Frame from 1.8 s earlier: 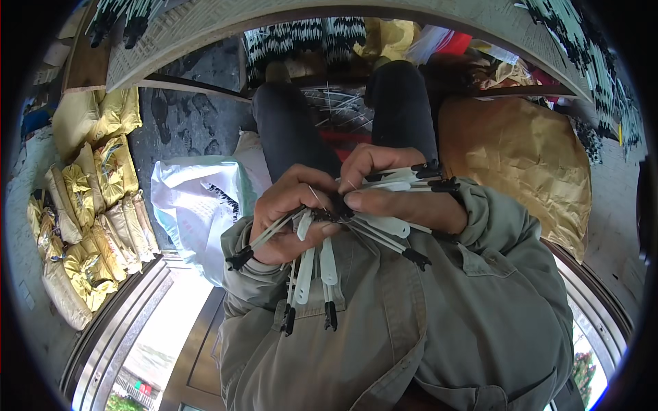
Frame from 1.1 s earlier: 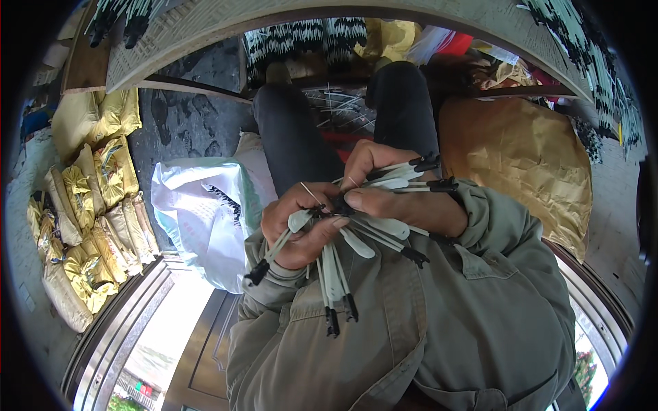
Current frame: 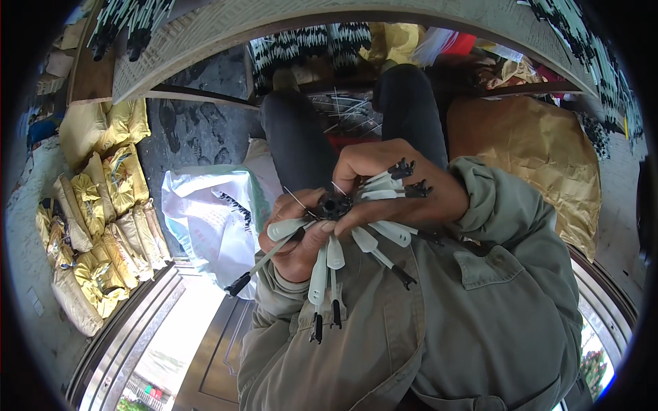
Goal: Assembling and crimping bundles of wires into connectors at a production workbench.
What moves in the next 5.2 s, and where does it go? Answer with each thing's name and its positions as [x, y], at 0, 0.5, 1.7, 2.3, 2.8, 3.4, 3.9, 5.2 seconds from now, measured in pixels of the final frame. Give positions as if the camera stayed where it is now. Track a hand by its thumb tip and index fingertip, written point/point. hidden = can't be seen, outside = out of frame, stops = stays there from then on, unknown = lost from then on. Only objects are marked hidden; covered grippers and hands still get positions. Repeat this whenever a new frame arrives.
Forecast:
white rib assembly with black hub: [335, 216] [347, 230] [351, 242] [321, 147] [335, 199] [329, 234] [327, 236] [326, 195]
left hand: [334, 223]/[321, 196] [340, 239]/[333, 208] [334, 243]/[330, 234] [202, 225]/[205, 204] [327, 211]/[321, 180] [345, 261]/[337, 213] [354, 249]/[334, 218] [361, 197]/[348, 176]
right hand: [349, 240]/[354, 190] [363, 245]/[356, 200] [368, 255]/[356, 227] [329, 136]/[336, 113] [345, 219]/[351, 185] [364, 214]/[354, 212] [345, 239]/[348, 224] outside

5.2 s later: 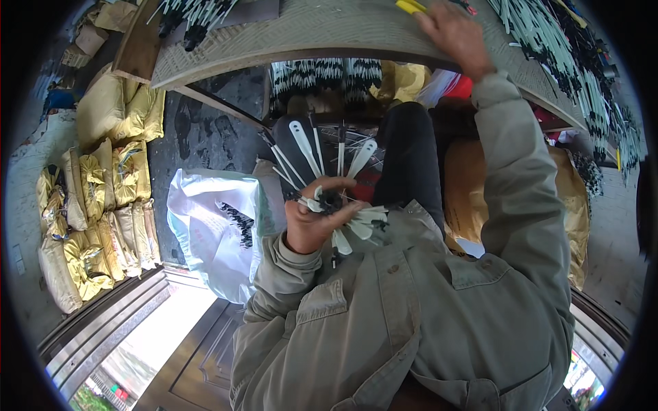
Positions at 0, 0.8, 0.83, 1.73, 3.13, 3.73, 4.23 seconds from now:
white rib assembly with black hub: [329, 199] [318, 206] [319, 206] [315, 207] [334, 211] [339, 207] [333, 198]
yellow-handled pliers: [413, 7] [389, 177] [388, 178] [385, 184] [394, 205] [388, 201] [388, 195]
left hand: [359, 205]/[350, 185] [350, 221]/[340, 189] [351, 222]/[341, 190] [350, 222]/[338, 193] [359, 244]/[353, 194] [372, 235]/[357, 191] [370, 223]/[351, 185]
right hand: [422, 10]/[432, 7] [391, 157]/[392, 148] [391, 158]/[391, 148] [391, 159]/[394, 156] [427, 224]/[405, 181] [411, 213]/[402, 194] [399, 213]/[405, 196]

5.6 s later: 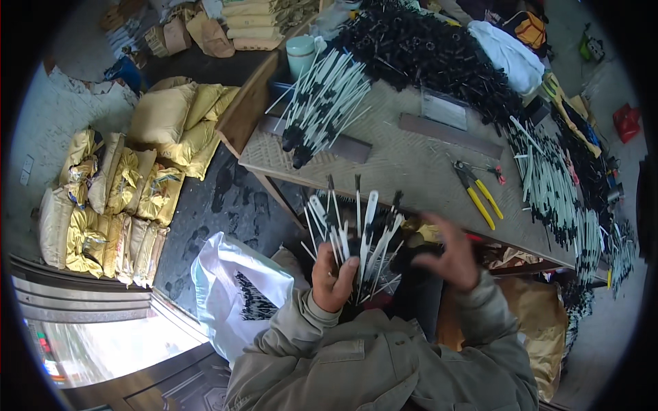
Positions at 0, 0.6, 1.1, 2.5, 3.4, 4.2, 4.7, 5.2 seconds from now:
white rib assembly with black hub: [352, 245] [357, 127] [346, 119] stops
bunch of white ribs with black tips: hidden hidden hidden [419, 199] [416, 243] [415, 223] [438, 259] [431, 257]
left hand: [354, 260]/[347, 242] [314, 78]/[298, 52] [318, 117]/[329, 94] [422, 201]/[419, 198] [399, 215]/[415, 213] [416, 207]/[419, 192] [432, 242]/[451, 246] [431, 237]/[438, 252]
right hand: [420, 253]/[433, 217] [374, 115]/[367, 119] [351, 120]/[358, 140] [424, 262]/[430, 242] [526, 166]/[532, 168] [432, 272]/[430, 271] [539, 178]/[546, 182] [560, 195]/[562, 195]

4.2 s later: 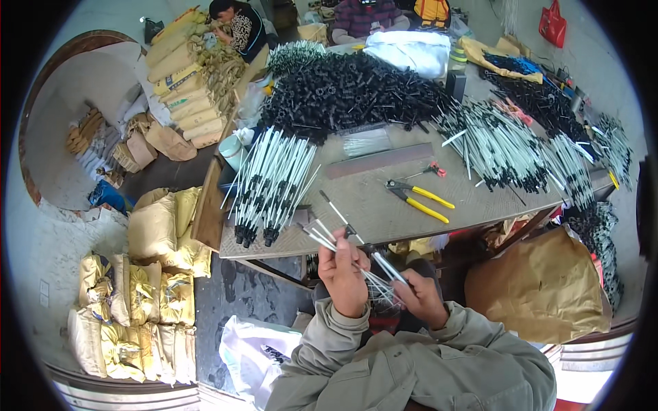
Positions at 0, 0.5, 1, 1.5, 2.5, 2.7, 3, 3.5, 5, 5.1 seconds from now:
bunch of white ribs with black tips: [355, 255] [367, 278] [375, 277] [391, 274] [390, 254] [385, 259] [372, 269] [390, 272] [391, 271] [384, 270]
left hand: [341, 244]/[342, 231] [356, 268]/[375, 263] [365, 262]/[382, 270] [386, 257]/[403, 262] [367, 232]/[374, 224] [353, 239]/[362, 229] [344, 247]/[359, 239] [374, 252]/[390, 257] [355, 248]/[370, 230] [355, 250]/[371, 241]
right hand: [396, 286]/[396, 286] [480, 146]/[490, 145] [499, 151]/[502, 149] [594, 261]/[594, 251] [495, 224]/[488, 226] [494, 149]/[499, 150] [481, 168]/[486, 162] [514, 162]/[516, 155] [510, 184]/[507, 188] [509, 190]/[505, 193]

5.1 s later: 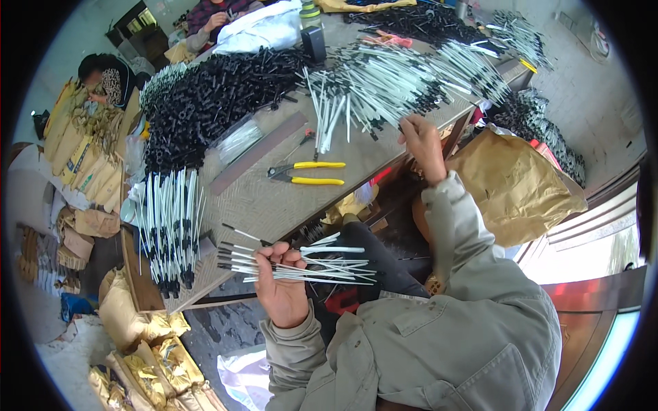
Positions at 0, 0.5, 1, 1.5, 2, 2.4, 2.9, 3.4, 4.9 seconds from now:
bunch of white ribs with black tips: [290, 266] [299, 265] [297, 265] [253, 268] [265, 273] [250, 288] [263, 260] [250, 275] [266, 284]
left hand: [252, 261]/[262, 246] [272, 251]/[285, 242] [263, 253]/[271, 241] [225, 268]/[227, 245] [241, 261]/[236, 257] [227, 283]/[221, 273] [240, 255]/[238, 233] [224, 277]/[226, 261] [264, 298]/[258, 275]
right hand: [403, 120]/[401, 124] [387, 124]/[385, 127] [354, 128]/[370, 149] [356, 274]/[353, 285] [325, 167]/[332, 165] [297, 122]/[310, 124] [318, 260]/[325, 253] [312, 94]/[319, 93] [366, 86]/[375, 85]

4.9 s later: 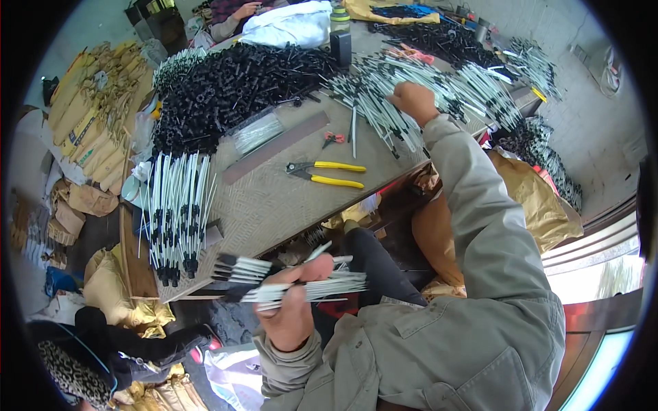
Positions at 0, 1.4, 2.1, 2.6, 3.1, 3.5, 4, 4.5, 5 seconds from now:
bunch of white ribs with black tips: [290, 282] [286, 263] [313, 264] [316, 264] [310, 265] [283, 266] [279, 281] [271, 292] [291, 366]
left hand: [286, 296]/[282, 271] [272, 254]/[265, 239] [337, 269]/[336, 258] [342, 271]/[340, 262] [334, 268]/[332, 252] [301, 266]/[301, 250] [308, 288]/[311, 268] [279, 282]/[283, 246] [360, 366]/[374, 326]
right hand: [389, 98]/[397, 97] [350, 265]/[347, 261] [325, 267]/[324, 255] [331, 268]/[328, 256] [388, 182]/[362, 190] outside [305, 86]/[287, 81] [326, 286]/[296, 312] [338, 313]/[306, 317]

